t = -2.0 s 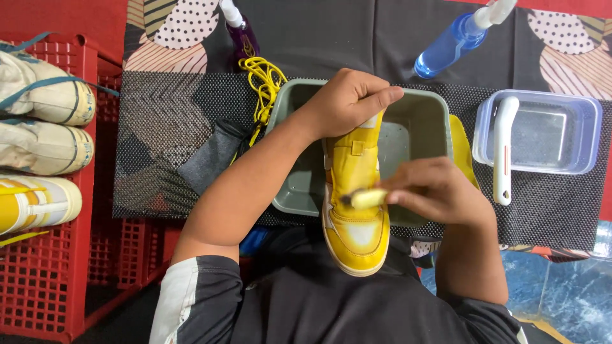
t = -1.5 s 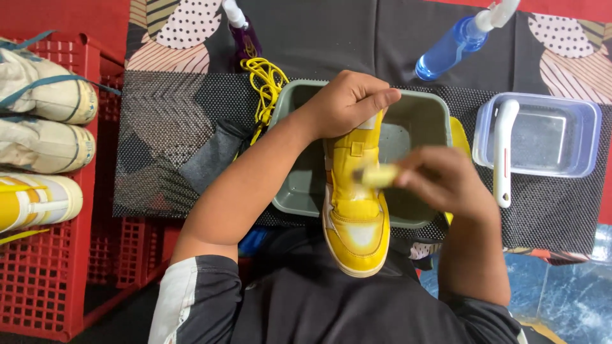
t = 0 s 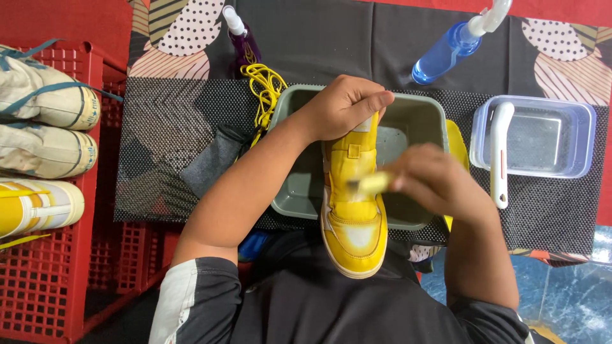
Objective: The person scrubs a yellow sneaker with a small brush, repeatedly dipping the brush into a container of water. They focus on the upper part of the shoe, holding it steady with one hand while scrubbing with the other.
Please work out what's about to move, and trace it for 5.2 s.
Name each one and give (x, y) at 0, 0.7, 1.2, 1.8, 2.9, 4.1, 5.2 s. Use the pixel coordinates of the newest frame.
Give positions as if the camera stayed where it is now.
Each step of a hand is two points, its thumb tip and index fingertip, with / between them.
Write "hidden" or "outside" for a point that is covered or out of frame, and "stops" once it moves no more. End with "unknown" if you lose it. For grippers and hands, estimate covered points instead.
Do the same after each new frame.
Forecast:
small pale yellow brush: (379, 183) (388, 156) (378, 187) (377, 184) (381, 199) (387, 196) (379, 163)
right hand: (392, 186)/(392, 180) (397, 152)/(407, 148) (377, 163)/(386, 160) (377, 163)/(384, 163) (401, 213)/(394, 194) (405, 201)/(393, 190) (408, 184)/(396, 163)

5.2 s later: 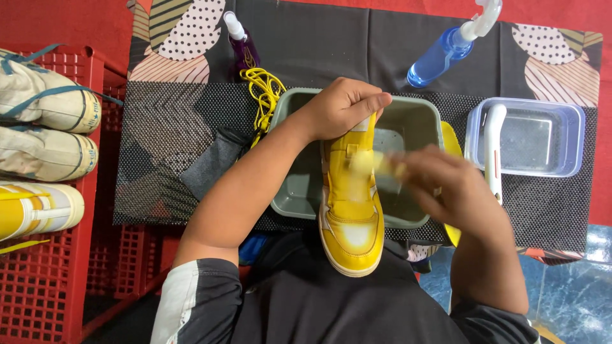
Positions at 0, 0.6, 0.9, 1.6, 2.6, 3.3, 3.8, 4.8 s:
small pale yellow brush: (377, 163) (371, 176) (372, 195) (387, 150) (377, 183) (371, 203) (367, 199) (362, 197)
right hand: (405, 184)/(394, 163) (395, 189)/(385, 171) (396, 205)/(386, 194) (409, 168)/(398, 144) (396, 192)/(386, 177) (400, 205)/(384, 189) (397, 204)/(379, 185) (394, 211)/(368, 195)

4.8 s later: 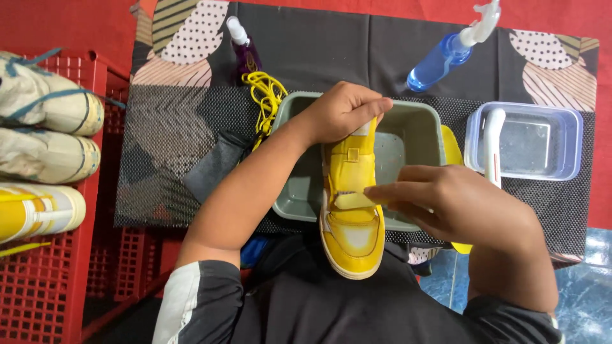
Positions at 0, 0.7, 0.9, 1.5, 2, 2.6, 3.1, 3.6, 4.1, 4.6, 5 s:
small pale yellow brush: (363, 199) (386, 173) (388, 167) (391, 176) (390, 172) (381, 190) (385, 160) (381, 205) (378, 207) (377, 203) (370, 212)
right hand: (395, 213)/(369, 196) (407, 185)/(398, 168) (406, 179)/(400, 163) (412, 187)/(406, 178) (412, 186)/(407, 176) (403, 198)/(391, 184) (391, 163)/(391, 157) (388, 211)/(387, 203) (384, 215)/(384, 205) (384, 212)/(383, 202) (375, 223)/(381, 208)

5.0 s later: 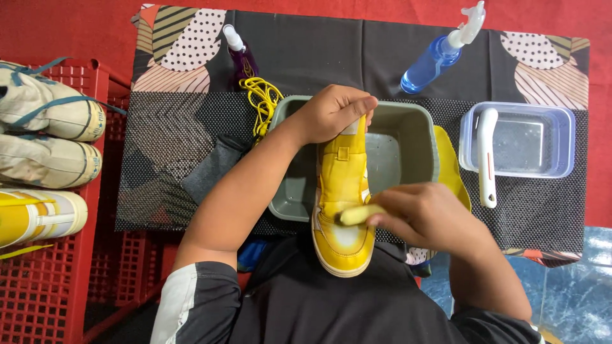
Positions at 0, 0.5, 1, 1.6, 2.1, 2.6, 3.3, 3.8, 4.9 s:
unlaced yellow and white sneaker: (342, 196) (342, 198) (348, 196) (350, 194) (352, 192) (351, 197) (353, 195) stops
small pale yellow brush: (365, 213) (370, 185) (374, 160) (371, 170) (369, 201) (368, 181) (369, 208) (375, 187) (361, 185)
left hand: (373, 101)/(362, 126) (374, 103)/(361, 124) (379, 104)/(362, 122) (390, 106)/(369, 122) (398, 106)/(370, 117) (395, 108)/(375, 123) stops
right hand: (371, 223)/(377, 208) (394, 201)/(394, 193) (394, 177)/(398, 170) (394, 184)/(393, 177) (388, 214)/(384, 202) (392, 195)/(392, 189) (393, 221)/(387, 210) (401, 202)/(400, 195) (390, 198)/(366, 180)

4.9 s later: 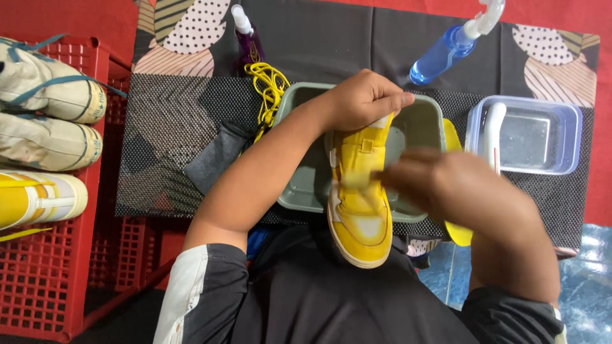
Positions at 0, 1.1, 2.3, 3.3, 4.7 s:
small pale yellow brush: (369, 179) (377, 194) (391, 157) (390, 174) (386, 182)
right hand: (399, 193)/(375, 174) (399, 205)/(398, 199) (409, 168)/(410, 161) (406, 183)/(408, 180) (406, 191)/(406, 188)

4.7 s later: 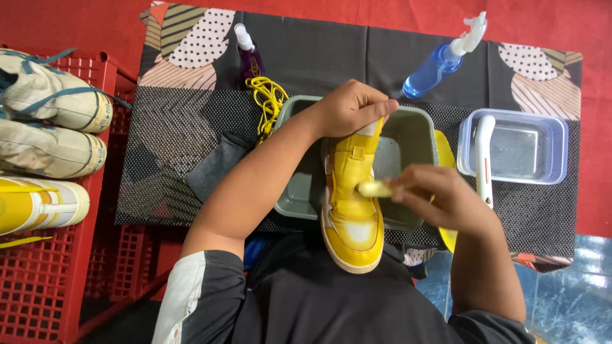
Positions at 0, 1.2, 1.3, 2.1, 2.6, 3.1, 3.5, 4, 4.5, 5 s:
small pale yellow brush: (382, 189) (378, 195) (371, 185) (376, 179) (386, 160) (365, 197) (387, 158) (383, 172) (367, 191) (366, 190)
right hand: (402, 197)/(401, 195) (396, 204)/(395, 199) (386, 194)/(389, 189) (394, 190)/(393, 184) (402, 172)/(402, 165) (382, 209)/(382, 202) (399, 181)/(398, 170) (401, 184)/(405, 180) (387, 201)/(387, 192) (386, 206)/(374, 189)

